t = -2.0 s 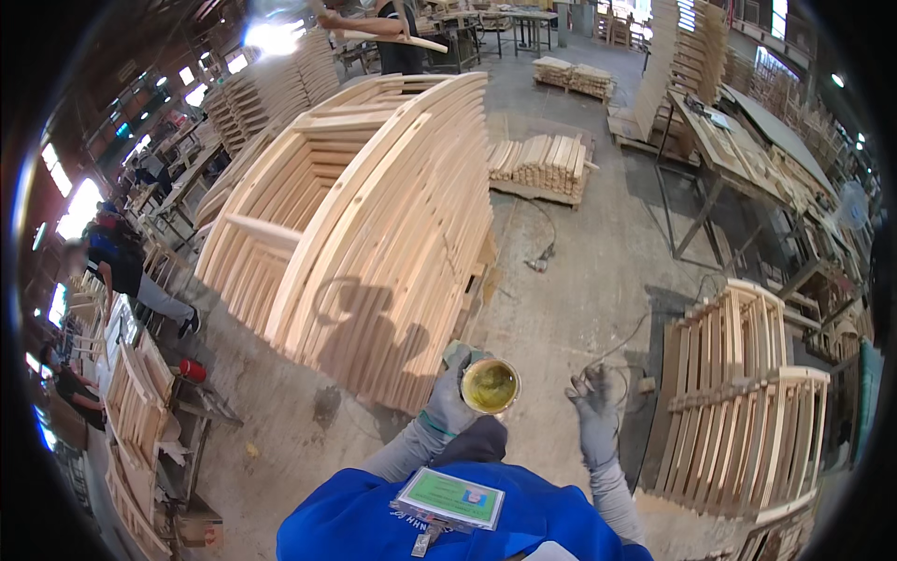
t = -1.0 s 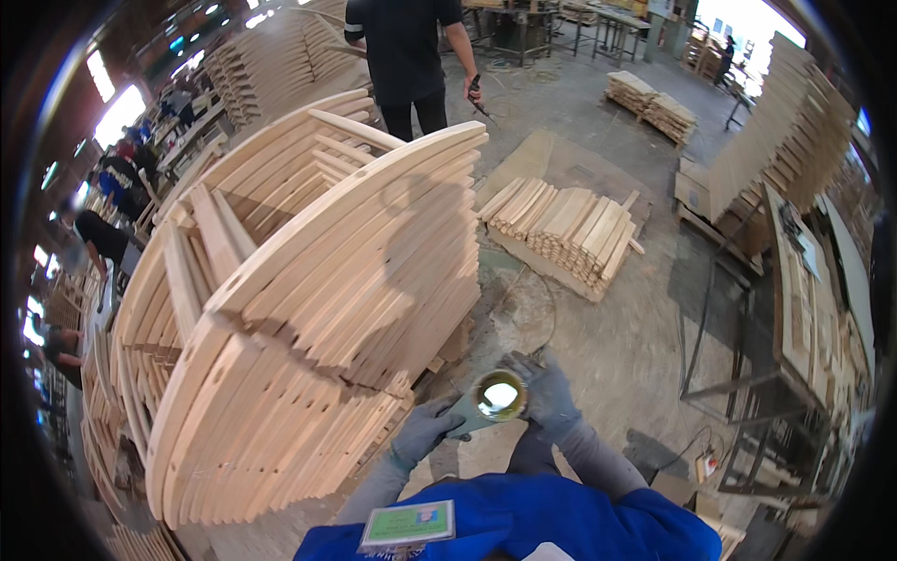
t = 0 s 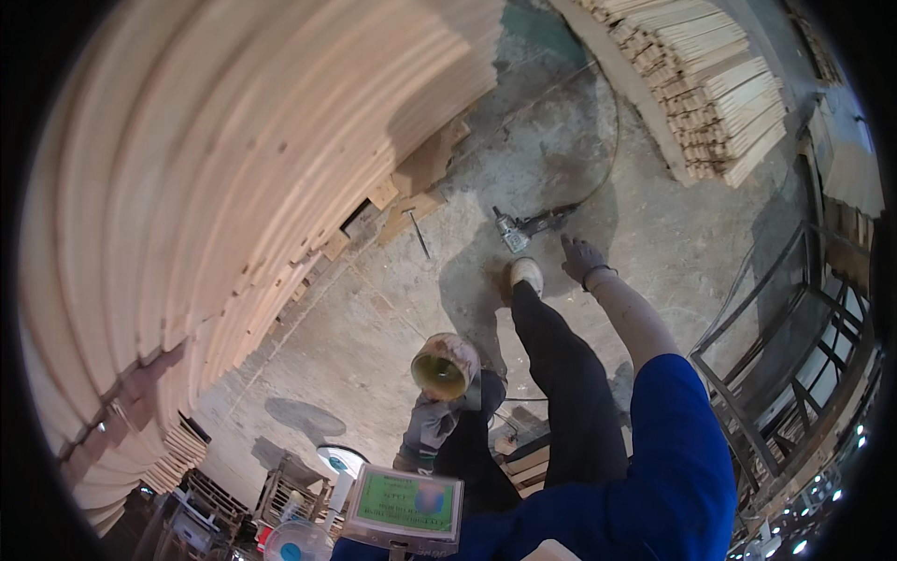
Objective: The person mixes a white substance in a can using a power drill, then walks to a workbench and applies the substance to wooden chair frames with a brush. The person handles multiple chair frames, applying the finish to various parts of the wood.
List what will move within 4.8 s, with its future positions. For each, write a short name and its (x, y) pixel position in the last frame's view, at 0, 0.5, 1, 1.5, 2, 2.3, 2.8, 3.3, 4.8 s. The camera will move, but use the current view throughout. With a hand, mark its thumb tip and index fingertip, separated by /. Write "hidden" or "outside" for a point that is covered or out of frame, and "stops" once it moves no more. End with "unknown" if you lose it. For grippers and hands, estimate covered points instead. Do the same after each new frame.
small open can: (444, 367) (453, 284) (483, 260) stops
pneumatic drill: (521, 229) (516, 230) (555, 241) (564, 240) (567, 236) (569, 239) (570, 242) (566, 283) (513, 313)
T-shaped metal mixing rod: (419, 234) (419, 234) (419, 234) (419, 234) (401, 230) (461, 268) (486, 274) (494, 273) (487, 273)
flat gray-green scraper: (467, 396) (461, 310) (487, 275) hidden hidden hidden hidden hidden hidden
left hand: (450, 404)/(448, 382) (456, 311)/(457, 298) (486, 276)/(485, 266) (458, 253)/(452, 253) (406, 238)/(405, 237) (453, 274)/(453, 280) (483, 280)/(478, 283) (499, 270)/(508, 270) (492, 268)/(507, 269)
right hand: (566, 265)/(566, 234) (528, 225)/(520, 209) (548, 255)/(554, 256) (561, 258)/(571, 258) (562, 253)/(568, 249) (563, 256)/(571, 255) (563, 258)/(572, 259) (557, 303)/(564, 286) (520, 327)/(534, 307)

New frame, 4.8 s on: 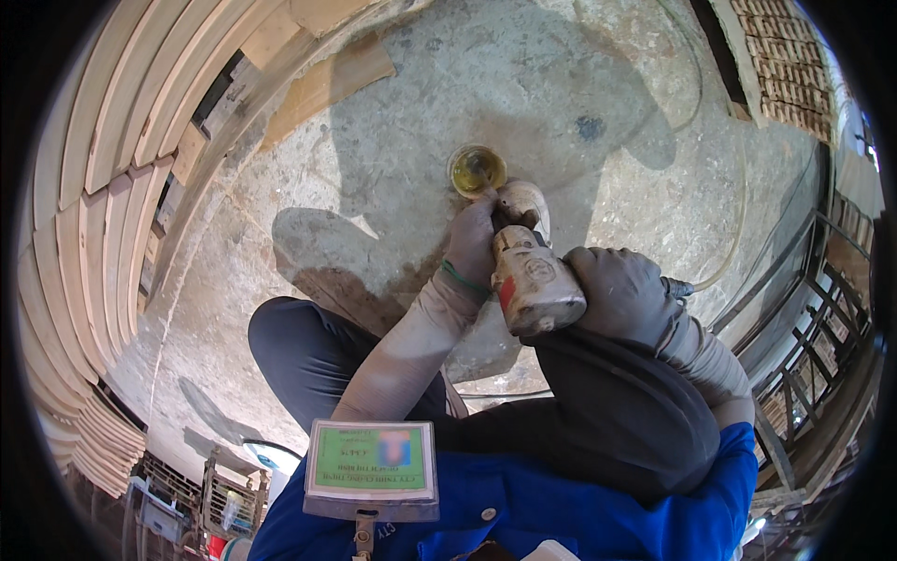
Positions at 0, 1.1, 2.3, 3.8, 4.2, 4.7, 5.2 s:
left hand: (487, 186)/(518, 189) (492, 202)/(510, 211) (499, 199)/(516, 213) (500, 190)/(515, 207) (491, 202)/(507, 217) (500, 206)/(519, 215) (496, 192)/(512, 210)

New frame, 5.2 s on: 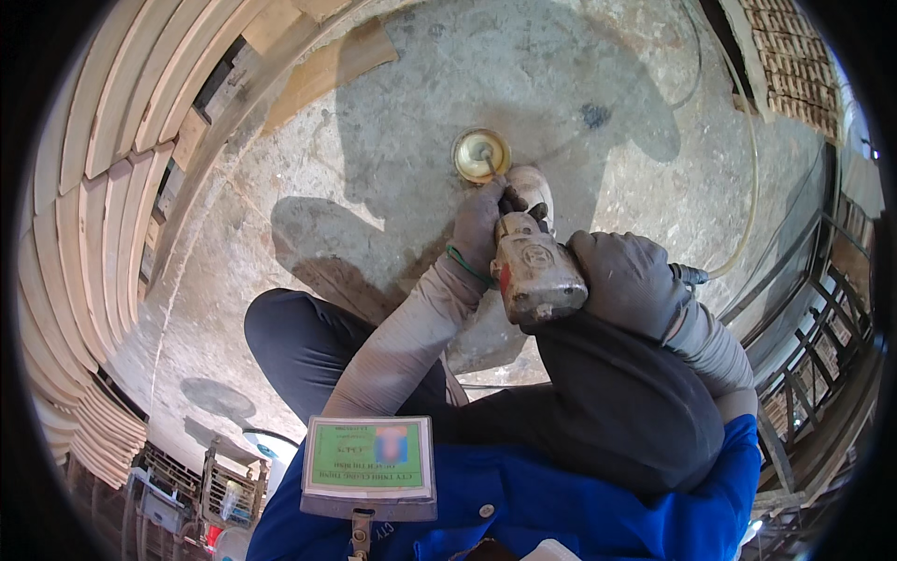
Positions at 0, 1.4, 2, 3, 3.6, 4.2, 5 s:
left hand: (498, 176)/(514, 194) (490, 179)/(508, 195) (502, 192)/(523, 199) (501, 190)/(520, 196) (488, 175)/(515, 187) (498, 195)/(514, 207) (494, 188)/(508, 206)

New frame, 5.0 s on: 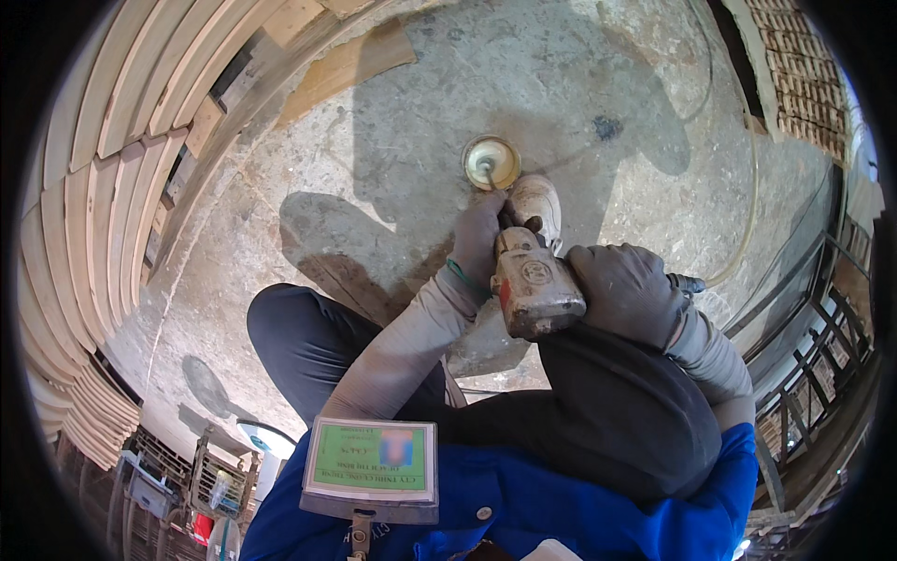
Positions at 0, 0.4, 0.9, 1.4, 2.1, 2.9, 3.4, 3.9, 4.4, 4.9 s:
pneumatic drill: (537, 286) (541, 291) (549, 289) (539, 294) (550, 295) (561, 305) (577, 292) (593, 150) (600, 151) (600, 151)
T-shaped metal mixing rod: (492, 182) (493, 185) (502, 179) (492, 186) (499, 191) (478, 175) (457, 114) (337, 107) (355, 116) (355, 116)
left hand: (504, 194)/(517, 212) (508, 196)/(528, 208) (512, 192)/(534, 204) (505, 200)/(521, 213) (508, 199)/(529, 211) (490, 194)/(529, 204) (438, 114)/(472, 104) (351, 122)/(344, 129) (462, 200)/(468, 197) (468, 199)/(473, 189)
right hand: (564, 306)/(583, 272) (575, 301)/(584, 279) (577, 308)/(590, 274) (570, 315)/(583, 280) (579, 315)/(590, 283) (588, 322)/(588, 268) (585, 297)/(587, 243) (617, 169)/(617, 145) (534, 185)/(536, 168) (513, 212)/(516, 214)

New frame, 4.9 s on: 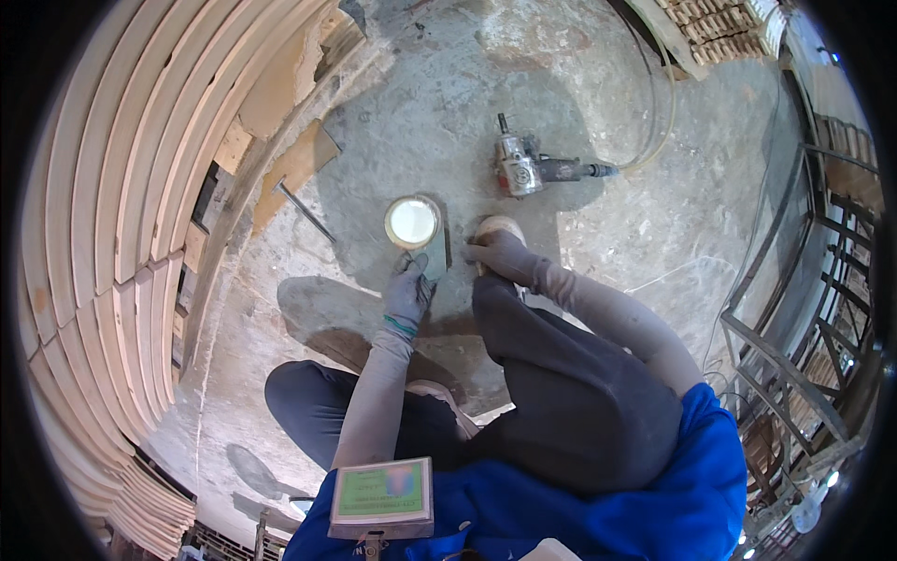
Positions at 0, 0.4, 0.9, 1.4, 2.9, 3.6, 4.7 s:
small open can: (412, 222) (416, 212) (392, 296) hidden hidden hidden hidden
flat gray-green scraper: (428, 258) (423, 264) (385, 362) hidden hidden hidden hidden
left hand: (423, 256)/(425, 246) (412, 262)/(415, 254) (393, 374)/(391, 353) unknown
right hand: (463, 255)/(471, 256) (470, 247)/(475, 257) (479, 253)/(484, 246) (697, 403)/(696, 395) outside outside (162, 529)/(160, 527)

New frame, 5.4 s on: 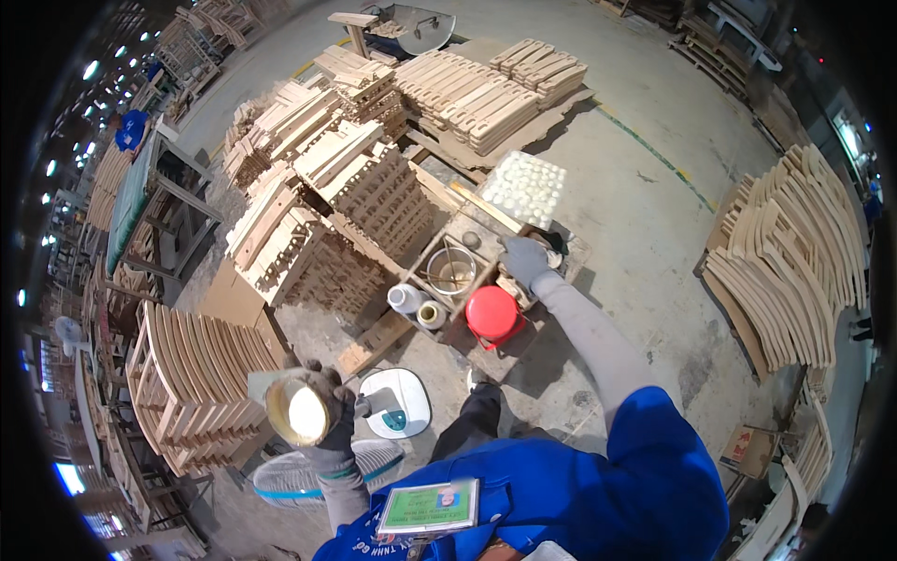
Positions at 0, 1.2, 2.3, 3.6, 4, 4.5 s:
small open can: (301, 408) (742, 418) (808, 512) hidden hidden hidden
flat gray-green scraper: (262, 386) (758, 396) hidden hidden hidden hidden
left hand: (278, 404)/(289, 360) (752, 405)/(757, 405) unknown
right hand: (503, 252)/(504, 248) (729, 527)/(736, 520) unknown

